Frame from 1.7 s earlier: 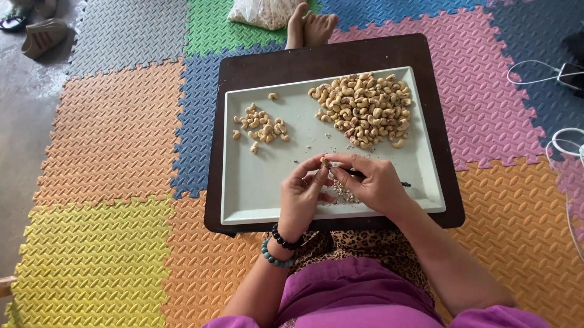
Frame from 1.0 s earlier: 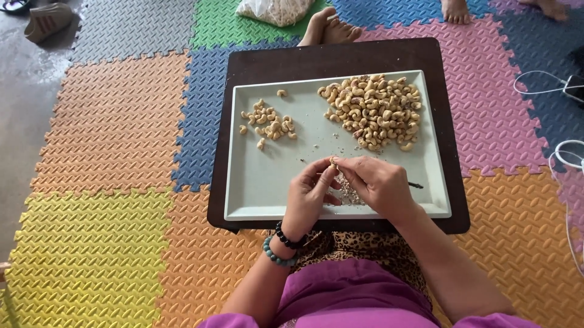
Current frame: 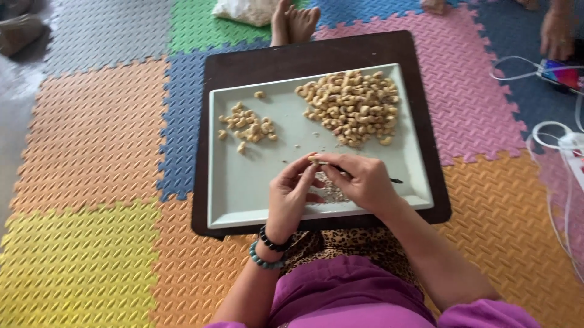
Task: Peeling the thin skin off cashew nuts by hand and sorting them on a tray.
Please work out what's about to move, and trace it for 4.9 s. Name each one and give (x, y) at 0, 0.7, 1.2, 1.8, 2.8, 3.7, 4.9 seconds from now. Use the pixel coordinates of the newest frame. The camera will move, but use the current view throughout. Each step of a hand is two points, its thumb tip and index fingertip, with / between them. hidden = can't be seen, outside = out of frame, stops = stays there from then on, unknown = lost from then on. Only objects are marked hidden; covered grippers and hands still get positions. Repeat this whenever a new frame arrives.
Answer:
small black peeling knife: (354, 172) (354, 172) (352, 173) (352, 172) (353, 172) (368, 163) (359, 172)
left hand: (311, 168)/(313, 155) (311, 167)/(310, 153) (312, 169)/(312, 156) (310, 168)/(311, 155) (306, 167)/(312, 154) (298, 118)/(307, 111) (320, 163)/(319, 148)
right hand: (323, 168)/(318, 159) (324, 167)/(321, 158) (320, 167)/(316, 158) (322, 168)/(317, 159) (321, 167)/(318, 158) (344, 146)/(341, 138) (326, 163)/(326, 150)

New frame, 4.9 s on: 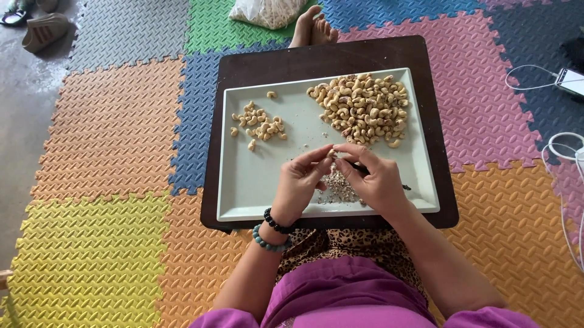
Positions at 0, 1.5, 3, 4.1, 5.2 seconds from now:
left hand: (329, 162)/(328, 147) (325, 170)/(322, 160) stops
right hand: (335, 162)/(336, 149) (335, 165)/(326, 157) stops

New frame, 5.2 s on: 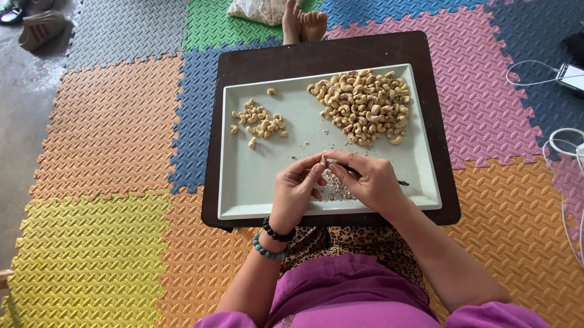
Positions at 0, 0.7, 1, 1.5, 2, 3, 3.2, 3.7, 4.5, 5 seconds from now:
small black peeling knife: (363, 172) (364, 170) (370, 171) (364, 171) (363, 173) (371, 169) (373, 168) (376, 166) (365, 170) (362, 171)
left hand: (320, 167)/(322, 156) (322, 167)/(322, 158) (324, 168)/(322, 159) (327, 168)/(320, 160) (324, 170)/(320, 158) (322, 165)/(315, 152) (284, 135)/(280, 123) (305, 96)/(305, 90) (326, 161)/(326, 148) (323, 165)/(321, 151)
right hand: (332, 167)/(327, 153) (333, 165)/(327, 156) (336, 164)/(326, 153) (331, 164)/(327, 155) (331, 168)/(325, 160) (340, 156)/(336, 150) (342, 154)/(339, 147) (346, 153)/(342, 145) (336, 158)/(333, 149) (333, 165)/(328, 150)

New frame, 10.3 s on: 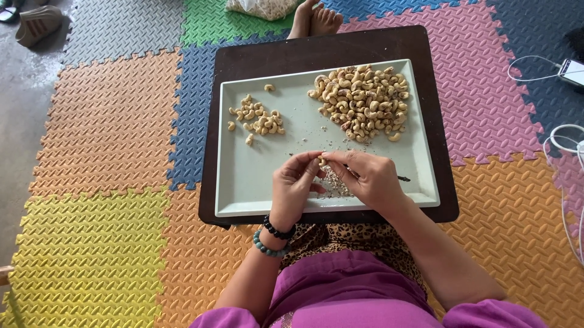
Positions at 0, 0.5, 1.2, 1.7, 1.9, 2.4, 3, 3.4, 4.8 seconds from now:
cashew nut: (322, 160) (323, 158) (321, 155) (323, 156) (324, 159) (321, 154) (327, 156) (334, 151) (287, 118)
left hand: (317, 161)/(320, 154) (316, 160)/(320, 153) (316, 162)/(320, 151) (319, 161)/(320, 152) (320, 162)/(322, 153) (316, 160)/(319, 148) (303, 147)/(307, 140) (330, 156)/(330, 144) (328, 164)/(326, 145)
right hand: (332, 162)/(326, 158) (331, 163)/(325, 156) (334, 160)/(329, 148) (331, 162)/(326, 152) (332, 161)/(327, 154) (336, 158)/(331, 146) (337, 157)/(331, 150) (339, 156)/(333, 150) (334, 156)/(329, 147)

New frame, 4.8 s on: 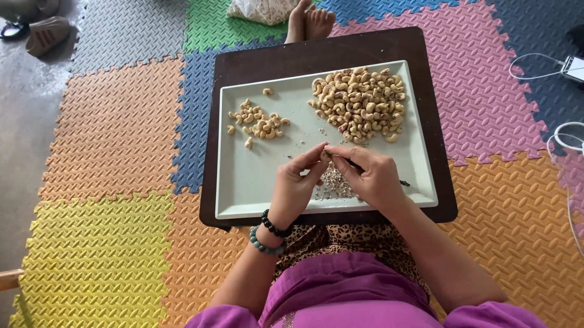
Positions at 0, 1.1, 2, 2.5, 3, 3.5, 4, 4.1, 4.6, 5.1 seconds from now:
right hand: (332, 157)/(326, 148) (327, 168)/(322, 155) (325, 170)/(320, 158) (324, 170)/(323, 164) (325, 170)/(320, 159) (327, 169)/(323, 158) (330, 165)/(323, 154) (328, 167)/(323, 152) (328, 170)/(323, 156) (327, 167)/(323, 158)

